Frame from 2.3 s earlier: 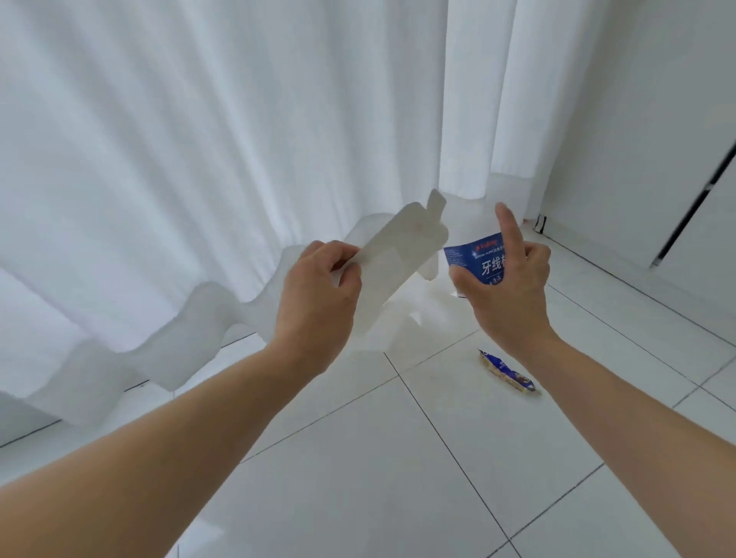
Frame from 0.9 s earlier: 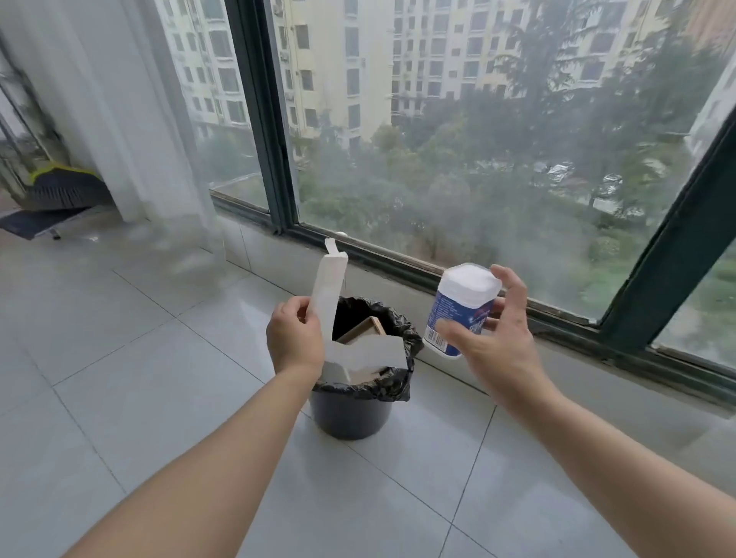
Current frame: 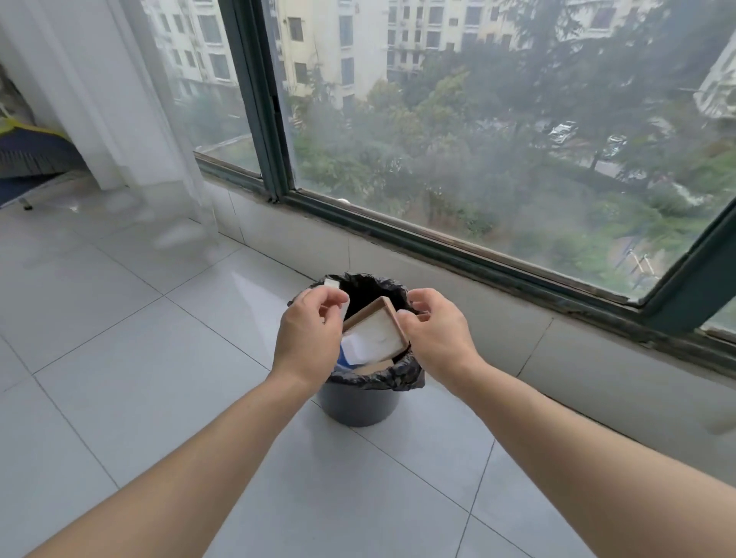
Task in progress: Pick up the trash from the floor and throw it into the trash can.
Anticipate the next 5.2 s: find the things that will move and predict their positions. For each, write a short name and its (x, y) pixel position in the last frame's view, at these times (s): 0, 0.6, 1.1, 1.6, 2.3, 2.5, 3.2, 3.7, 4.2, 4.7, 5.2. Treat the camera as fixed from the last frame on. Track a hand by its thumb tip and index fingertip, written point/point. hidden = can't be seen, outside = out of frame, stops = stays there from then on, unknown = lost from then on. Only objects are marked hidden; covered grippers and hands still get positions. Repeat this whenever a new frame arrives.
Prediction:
flattened white cardboard box: (339, 301) (315, 313) stops
clear plastic bag: hidden hidden hidden hidden hidden hidden hidden hidden hidden outside (462, 260)

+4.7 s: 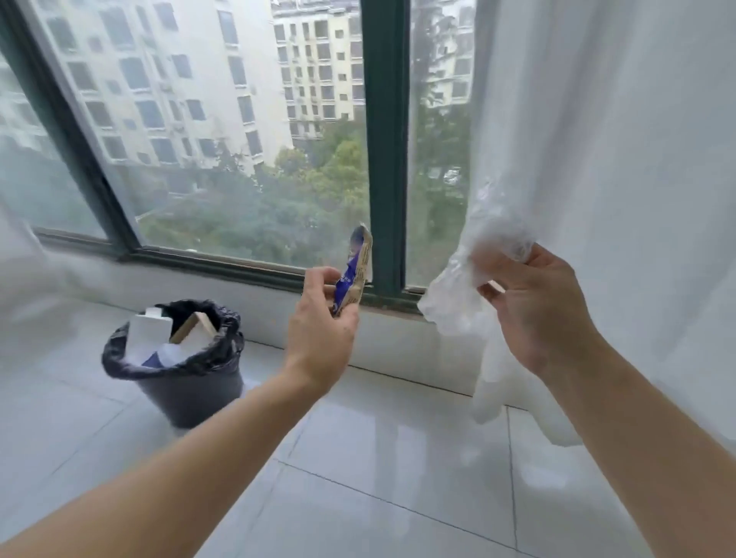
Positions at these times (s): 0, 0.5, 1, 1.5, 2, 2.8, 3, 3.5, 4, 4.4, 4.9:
blue snack wrapper: (352, 269) (117, 300) (124, 328) (81, 304) (36, 280) stops
clear plastic bag: (477, 262) (240, 269) (201, 335) (205, 338) outside stops
trash can with black liner: (182, 366) (182, 366) (182, 366) (182, 366) (188, 357) (84, 272) outside outside outside outside (32, 225)
left hand: (355, 299)/(346, 274) (139, 315)/(135, 311) (131, 347)/(155, 327) (146, 345)/(164, 321) (124, 356)/(115, 338) outside outside outside outside outside outside
right hand: (468, 247)/(472, 239) (192, 256)/(189, 251) (188, 339)/(201, 350) (175, 343)/(195, 340) (211, 348)/(215, 346) (129, 235)/(133, 234) (23, 113)/(36, 124) outside outside outside (32, 196)/(58, 195)

